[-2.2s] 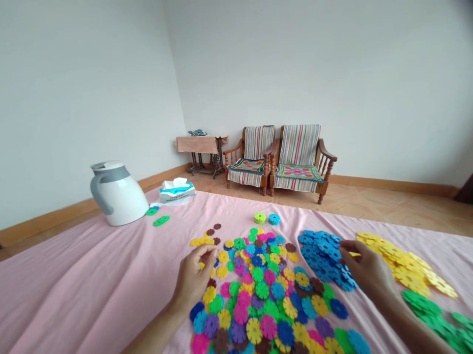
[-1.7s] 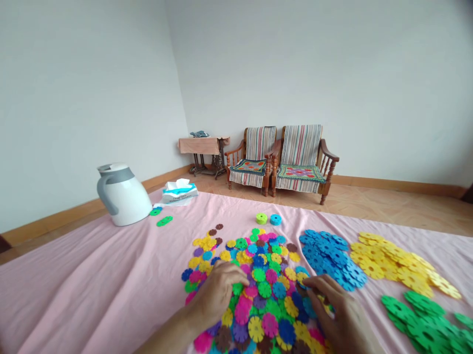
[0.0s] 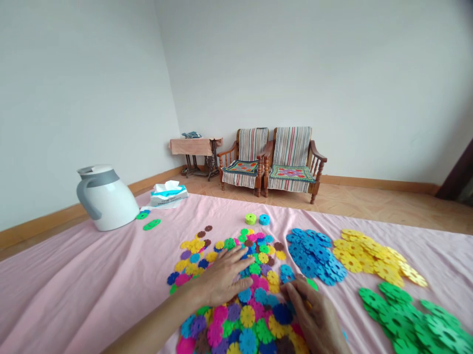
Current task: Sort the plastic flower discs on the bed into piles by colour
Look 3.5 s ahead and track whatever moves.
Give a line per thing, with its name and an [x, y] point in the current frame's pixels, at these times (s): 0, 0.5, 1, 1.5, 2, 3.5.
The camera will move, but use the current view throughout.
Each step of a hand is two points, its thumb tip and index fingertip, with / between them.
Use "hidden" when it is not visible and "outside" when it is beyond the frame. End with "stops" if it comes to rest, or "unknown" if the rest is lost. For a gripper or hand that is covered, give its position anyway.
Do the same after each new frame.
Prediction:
left hand: [253, 285]/[257, 260] [248, 271]/[256, 262] [239, 320]/[259, 293] [254, 240]/[263, 235] [248, 261]/[250, 254] [276, 243]/[278, 237]

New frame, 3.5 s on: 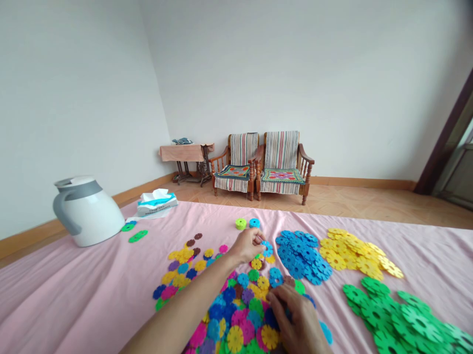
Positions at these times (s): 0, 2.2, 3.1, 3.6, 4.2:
pile of mixed-colour flower discs: [233, 305] hidden [221, 306] stops
right hand: [271, 294]/[272, 312] [312, 266]/[308, 277] [295, 297]/[281, 295] [290, 301]/[274, 283] [290, 302]/[274, 285]

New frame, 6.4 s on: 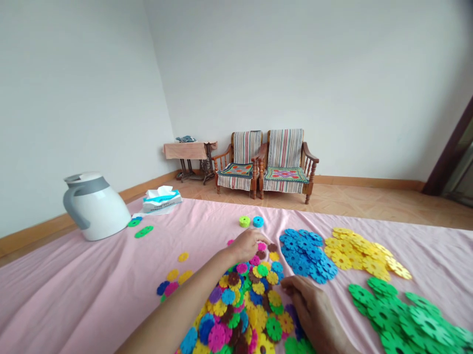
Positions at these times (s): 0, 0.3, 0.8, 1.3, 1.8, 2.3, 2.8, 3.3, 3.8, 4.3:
pile of mixed-colour flower discs: [238, 307] [241, 309] [236, 315] [235, 315] [229, 314] [230, 317] [227, 319] [240, 316] [238, 321] [231, 329]
large yellow flower disc: [264, 347] [264, 347] [264, 347] [264, 347] [264, 347] [264, 347] [264, 347] [264, 347] [264, 347] outside
left hand: [255, 246]/[272, 248] [268, 255]/[282, 255] [243, 263]/[263, 269] [231, 270]/[244, 277] [187, 257]/[199, 254] [188, 291]/[197, 266] [212, 295]/[219, 269] [211, 292]/[219, 270] [197, 273]/[205, 261] [180, 295]/[186, 273]
right hand: [293, 289]/[282, 291] [293, 289]/[281, 290] [292, 289]/[282, 292] [292, 290]/[283, 293] [291, 291]/[283, 294] [292, 290]/[283, 294] [247, 299]/[240, 289] [275, 276]/[272, 281] unknown

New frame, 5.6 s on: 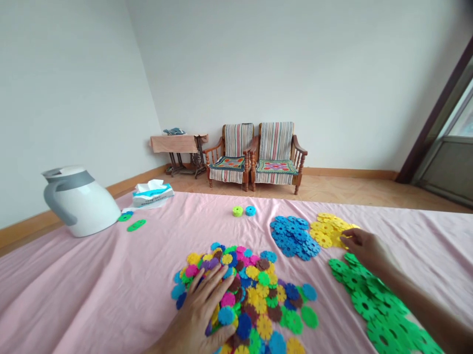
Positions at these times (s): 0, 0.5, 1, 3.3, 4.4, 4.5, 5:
pile of mixed-colour flower discs: [244, 297] [241, 300] [232, 300] [238, 292] [232, 291] [232, 293] [236, 292]
left hand: [230, 328]/[235, 278] [225, 313]/[230, 274] [188, 266]/[194, 253] [213, 297]/[218, 267] [233, 258]/[236, 262] [233, 258]/[235, 266] [242, 272]/[245, 255]

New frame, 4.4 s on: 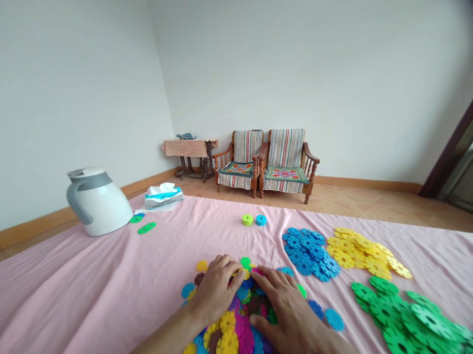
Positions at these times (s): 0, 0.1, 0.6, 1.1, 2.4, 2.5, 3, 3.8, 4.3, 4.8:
small dark blue flower disc: hidden hidden hidden hidden [241, 298] [241, 298] [240, 296] [234, 267] [226, 235] [225, 236]
left hand: [245, 272]/[247, 276] [245, 272]/[246, 281] [255, 288]/[258, 269] [247, 286]/[252, 288] [237, 276]/[241, 278] [240, 289]/[245, 283] [239, 300]/[246, 291] [233, 268]/[234, 272] [224, 237]/[227, 237] [234, 252]/[241, 250]
right hand: [254, 322]/[252, 276] [257, 339]/[252, 286] [274, 302]/[276, 273] [290, 283]/[281, 270] [281, 301]/[274, 280] [273, 323]/[264, 282] [281, 291]/[278, 299] stops

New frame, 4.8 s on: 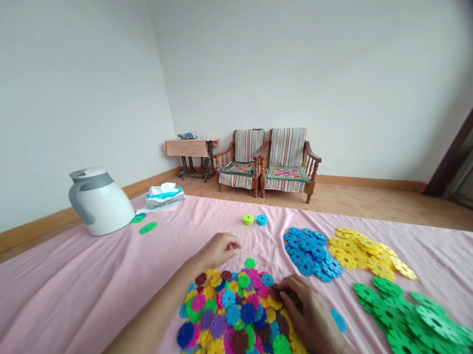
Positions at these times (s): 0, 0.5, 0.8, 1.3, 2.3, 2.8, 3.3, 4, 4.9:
small green flower disc: [251, 264] [250, 262] [249, 261] [251, 242] stops
small green flower disc: [244, 281] [244, 281] [244, 281] [244, 281] [244, 281] [244, 280] [247, 264] [251, 246] [251, 246]
left hand: [234, 252]/[241, 250] [244, 267]/[251, 263] [245, 267]/[249, 261] [248, 242]/[251, 239] [221, 280]/[227, 273] [239, 288]/[245, 278] unknown

